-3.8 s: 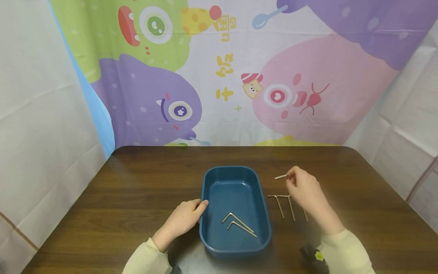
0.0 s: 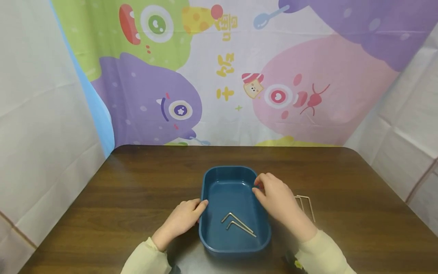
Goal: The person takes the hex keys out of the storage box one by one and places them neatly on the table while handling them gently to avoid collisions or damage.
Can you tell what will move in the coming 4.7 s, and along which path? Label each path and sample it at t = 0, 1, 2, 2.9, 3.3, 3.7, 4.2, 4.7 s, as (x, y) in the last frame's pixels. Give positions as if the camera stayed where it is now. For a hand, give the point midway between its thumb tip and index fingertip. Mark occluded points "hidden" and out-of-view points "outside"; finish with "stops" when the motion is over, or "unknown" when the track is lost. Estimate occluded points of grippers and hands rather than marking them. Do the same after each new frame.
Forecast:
smaller silver L-shaped hex key: (240, 227) (240, 227) (233, 224) (237, 214) (248, 194) (258, 186) (279, 181) (293, 182)
right hand: (251, 186) (231, 212) (233, 216) (238, 209) (247, 195) (256, 186) (274, 178) (287, 180)

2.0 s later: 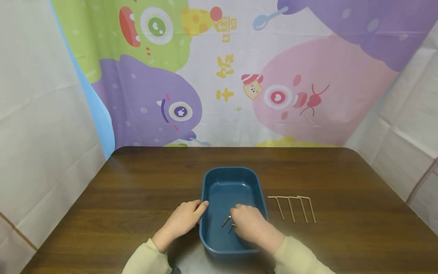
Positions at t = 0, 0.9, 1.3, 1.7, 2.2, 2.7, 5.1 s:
smaller silver L-shaped hex key: (233, 225) (237, 215) (248, 195) (258, 186) (279, 182) (293, 183) (319, 207)
silver L-shaped hex key: (229, 218) (237, 222) stops
right hand: (234, 217) (238, 210) (247, 195) (256, 187) (274, 178) (287, 180) (313, 194)

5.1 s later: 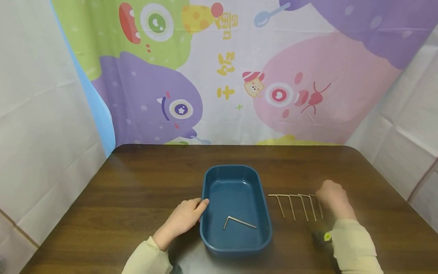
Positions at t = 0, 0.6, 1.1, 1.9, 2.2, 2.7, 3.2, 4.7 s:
right hand: (314, 192) (283, 178) (248, 192) (236, 212) (238, 215) stops

